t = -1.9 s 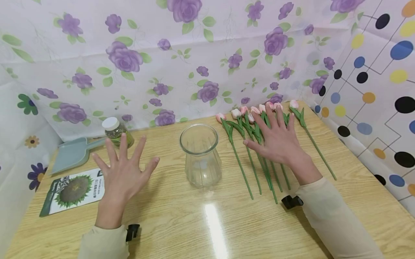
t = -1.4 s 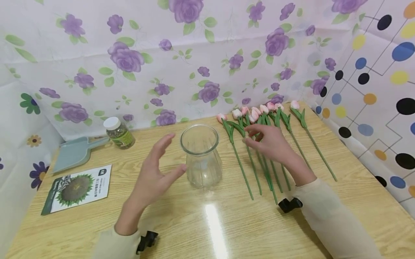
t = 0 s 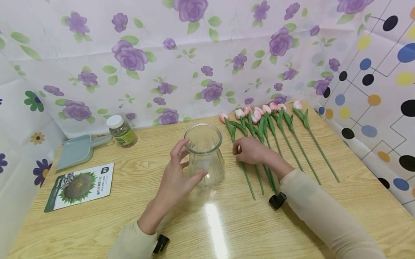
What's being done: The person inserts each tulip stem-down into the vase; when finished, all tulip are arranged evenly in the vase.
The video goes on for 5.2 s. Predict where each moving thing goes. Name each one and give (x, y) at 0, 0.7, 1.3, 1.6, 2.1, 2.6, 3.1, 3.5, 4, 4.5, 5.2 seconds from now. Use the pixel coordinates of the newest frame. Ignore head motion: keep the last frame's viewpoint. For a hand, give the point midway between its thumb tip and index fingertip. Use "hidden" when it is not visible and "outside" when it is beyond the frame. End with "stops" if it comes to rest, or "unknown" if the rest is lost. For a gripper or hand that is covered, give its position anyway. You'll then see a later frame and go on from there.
pink artificial tulip: (237, 150) (231, 153) (231, 143) (235, 136) (237, 130) (240, 122) (241, 113) (240, 104) (236, 101) (230, 97) (212, 101)
right hand: (232, 156) (225, 156) (225, 145) (228, 136) (231, 129) (234, 120) (234, 109) (231, 105) (225, 105) (218, 105) (203, 113)

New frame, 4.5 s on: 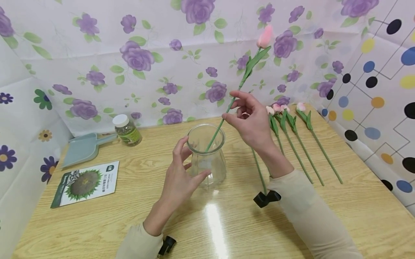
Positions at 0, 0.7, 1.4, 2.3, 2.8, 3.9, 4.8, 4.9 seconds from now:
pink artificial tulip: (235, 98) (217, 101) (204, 108) (197, 114) (193, 120) (193, 127) stops
right hand: (224, 106) (208, 113) (198, 124) (195, 131) (196, 135) (238, 111) (250, 138) (249, 140)

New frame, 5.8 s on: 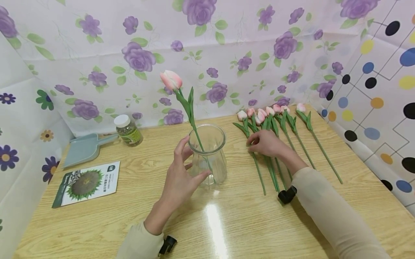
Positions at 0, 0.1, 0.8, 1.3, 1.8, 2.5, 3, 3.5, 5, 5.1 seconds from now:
pale pink-white artificial tulip: (252, 150) (252, 150) (250, 151) (248, 152) (246, 144) (249, 134) (252, 121) (248, 111) (239, 94) (236, 94)
right hand: (244, 147) (243, 147) (242, 148) (240, 148) (240, 140) (243, 131) (245, 117) (243, 107) (228, 101) (225, 103)

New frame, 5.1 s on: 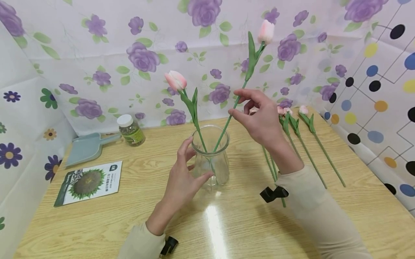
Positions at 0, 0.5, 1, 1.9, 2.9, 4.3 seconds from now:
pale pink-white artificial tulip: (241, 95) (224, 105) (215, 111) (209, 118) (205, 125) (205, 125)
right hand: (229, 104) (216, 116) (208, 124) (206, 130) (210, 126) (259, 143)

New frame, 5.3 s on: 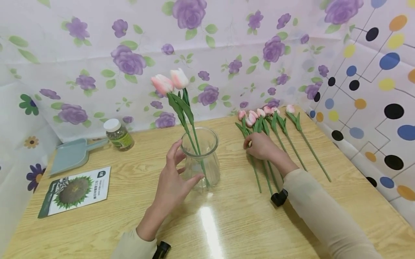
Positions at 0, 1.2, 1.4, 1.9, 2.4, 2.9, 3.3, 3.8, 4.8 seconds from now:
deeper pink artificial tulip: (250, 149) (239, 142) (239, 138) (239, 129) (240, 122) (239, 118) (238, 115) (233, 108) (222, 95)
right hand: (243, 149) (234, 141) (234, 138) (235, 130) (237, 122) (238, 115) (237, 112) (234, 105) (219, 107)

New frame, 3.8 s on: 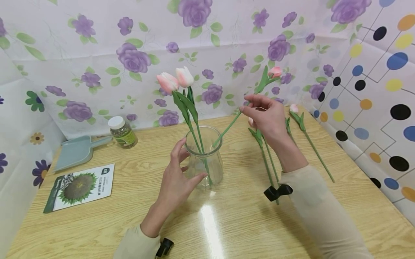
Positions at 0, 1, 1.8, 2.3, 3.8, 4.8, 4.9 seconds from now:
deeper pink artificial tulip: (245, 107) (236, 95) (219, 107) (216, 110) (208, 118) (205, 126) (207, 127)
right hand: (239, 104) (224, 106) (212, 119) (209, 122) (202, 127) (203, 132) (205, 131)

